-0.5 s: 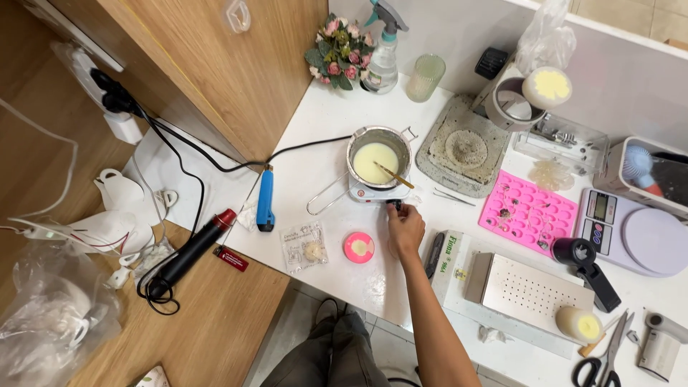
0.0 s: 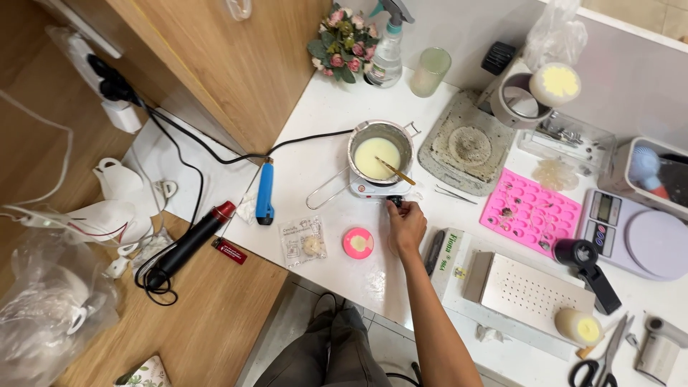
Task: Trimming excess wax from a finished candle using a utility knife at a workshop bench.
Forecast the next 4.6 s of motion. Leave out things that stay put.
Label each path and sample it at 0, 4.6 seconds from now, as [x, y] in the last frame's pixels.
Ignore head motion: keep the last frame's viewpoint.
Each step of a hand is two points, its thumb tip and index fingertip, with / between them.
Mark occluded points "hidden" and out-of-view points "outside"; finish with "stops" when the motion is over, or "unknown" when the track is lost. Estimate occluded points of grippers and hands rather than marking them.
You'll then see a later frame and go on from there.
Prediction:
right hand: [390, 203]/[400, 210] [404, 166]/[402, 139]

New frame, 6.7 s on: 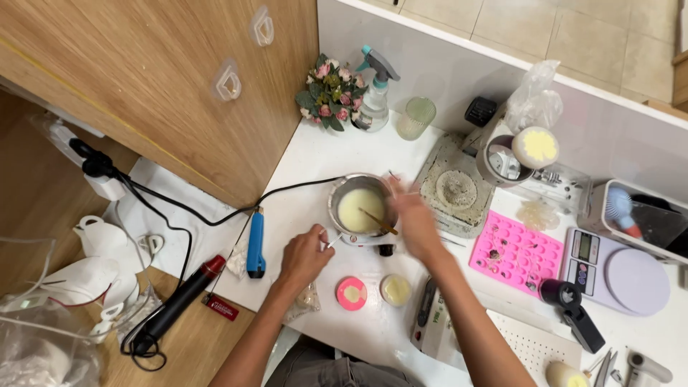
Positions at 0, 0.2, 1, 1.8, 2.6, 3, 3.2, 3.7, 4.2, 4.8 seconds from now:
steel melting pot with wire handle: [361, 205] [325, 199] [325, 210] [313, 199] [296, 214] [302, 219] [304, 219] [308, 223] [323, 223] [305, 217]
left hand: [331, 249]/[321, 240] [302, 253]/[289, 246] [297, 264]/[286, 258] [291, 256]/[281, 250] [275, 270]/[263, 266] [279, 277]/[268, 273] [279, 277]/[269, 272] [282, 279]/[272, 274] [294, 277]/[283, 272] [280, 275]/[269, 271]
right hand: [391, 202]/[384, 187] [402, 216]/[409, 186] [383, 244]/[392, 217] [363, 233]/[374, 203] [388, 252]/[395, 252] [383, 252]/[392, 254] [379, 252]/[395, 255] [384, 254]/[389, 257] [389, 256]/[390, 256] [355, 240]/[374, 213]

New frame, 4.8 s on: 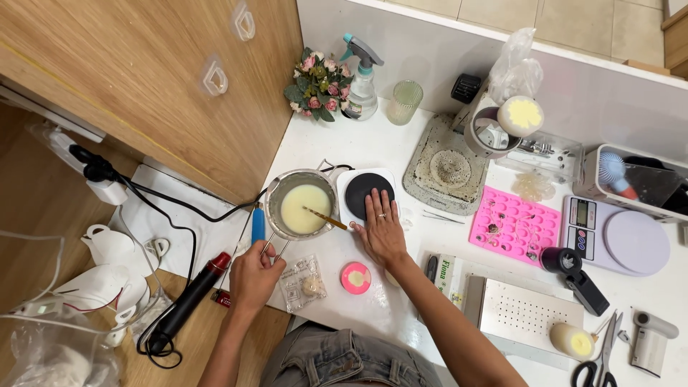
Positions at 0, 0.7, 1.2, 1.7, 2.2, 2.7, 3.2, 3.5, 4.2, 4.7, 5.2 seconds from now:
steel melting pot with wire handle: [301, 204] [360, 197] [371, 196] [371, 196] [369, 190] [367, 192] [370, 202] stops
thin wooden stirring brush: [326, 218] [326, 218] [326, 218] [326, 218] [374, 205] [373, 202] [384, 217] stops
translucent white silicone mold: [572, 341] [572, 341] [572, 341] [572, 341] [572, 341] [572, 341] [572, 341] [572, 341] [572, 341] [572, 341] [597, 347]
yellow flower-shaped candle: [581, 344] [581, 344] [581, 344] [581, 344] [581, 344] [581, 344] [581, 344] [581, 344] [581, 344] [581, 344] [605, 351]
left hand: [282, 262]/[271, 258] [330, 242]/[322, 236] [346, 238]/[323, 219] [293, 256]/[285, 253] [348, 232]/[338, 201] [342, 234]/[339, 208] [317, 234]/[303, 207] [273, 282]/[264, 291] [289, 356]/[299, 340] [490, 345]/[497, 325] [638, 379]/[616, 331]
right hand: [353, 223]/[370, 195] [390, 241]/[414, 213] [383, 246]/[397, 238] [386, 241]/[395, 235] [389, 205]/[398, 220] [388, 202]/[391, 214] [411, 218]/[414, 231] [410, 290]/[408, 299] outside [556, 372]/[608, 370] [617, 376]/[645, 351]

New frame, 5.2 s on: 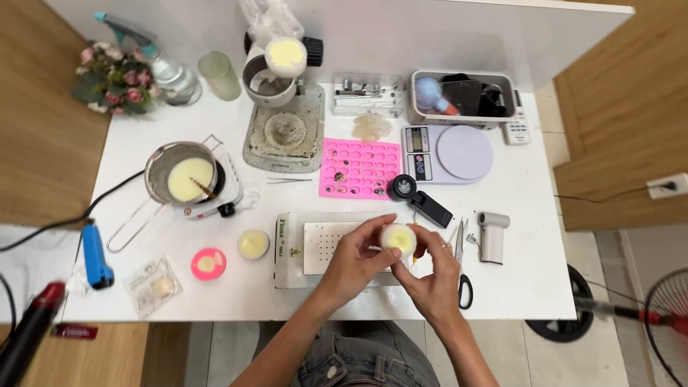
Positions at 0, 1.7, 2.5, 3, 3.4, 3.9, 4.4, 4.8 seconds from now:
translucent white silicone mold: [398, 240] hidden hidden [212, 198] [246, 246] [244, 244] [243, 229] [261, 234]
yellow flower-shaped candle: [399, 241] hidden hidden [205, 197] [238, 252] [231, 258] [229, 244] [259, 234]

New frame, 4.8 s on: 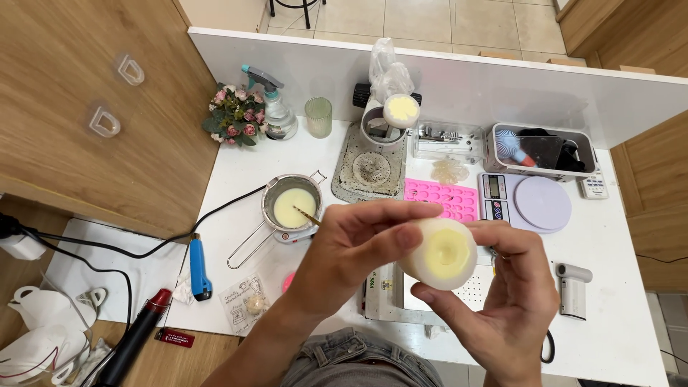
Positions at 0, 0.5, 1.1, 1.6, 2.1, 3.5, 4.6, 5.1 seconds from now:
translucent white silicone mold: [439, 253] [399, 274] [394, 286] [397, 284] [424, 270] [435, 268] [439, 268] [441, 273]
yellow flower-shaped candle: [446, 253] [401, 273] [397, 281] [399, 272] [427, 269] [435, 267] [439, 267] [442, 272]
left hand: [410, 234]/[428, 209] [394, 213]/[418, 238] [399, 229]/[414, 252] [399, 222]/[424, 253] [413, 232]/[430, 243] [428, 261]/[426, 261] [419, 266]/[428, 258] [431, 271]/[425, 270]
right hand: [418, 286]/[470, 229] [376, 316]/[413, 274] [369, 332]/[402, 280] [371, 329]/[460, 280] [413, 296]/[448, 244] [448, 270]/[443, 262] [454, 273]/[458, 261] [457, 276]/[458, 262]

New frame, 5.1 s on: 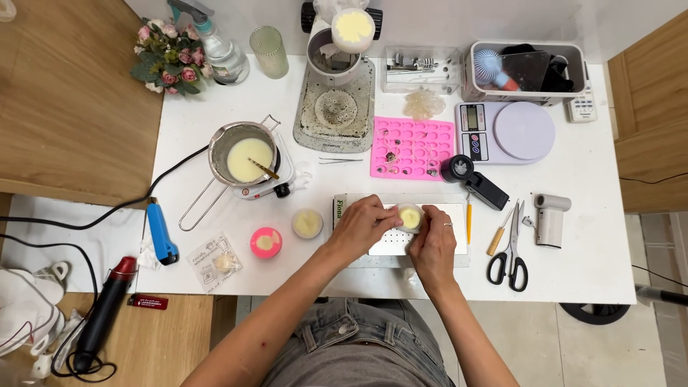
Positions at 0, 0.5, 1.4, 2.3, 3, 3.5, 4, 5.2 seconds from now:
translucent white silicone mold: [409, 218] [406, 217] [419, 201] [420, 212] [438, 208] [470, 213] [505, 226] [475, 230]
yellow flower-shaped candle: [410, 217] [408, 217] [404, 206] [404, 215] [380, 193] [397, 215] [404, 227] [413, 233]
left hand: [398, 217]/[393, 217] [408, 240]/[399, 209] [413, 223]/[409, 189] [410, 235]/[405, 203] [368, 201]/[383, 172] [409, 232]/[407, 201] [405, 248]/[407, 215] [312, 250]/[293, 218]
right hand: [426, 220]/[426, 206] [428, 227]/[419, 206] [421, 218]/[420, 211] [437, 197]/[423, 197] [464, 204]/[447, 195] [500, 215]/[482, 205] [522, 229]/[517, 224] [498, 231]/[497, 223]

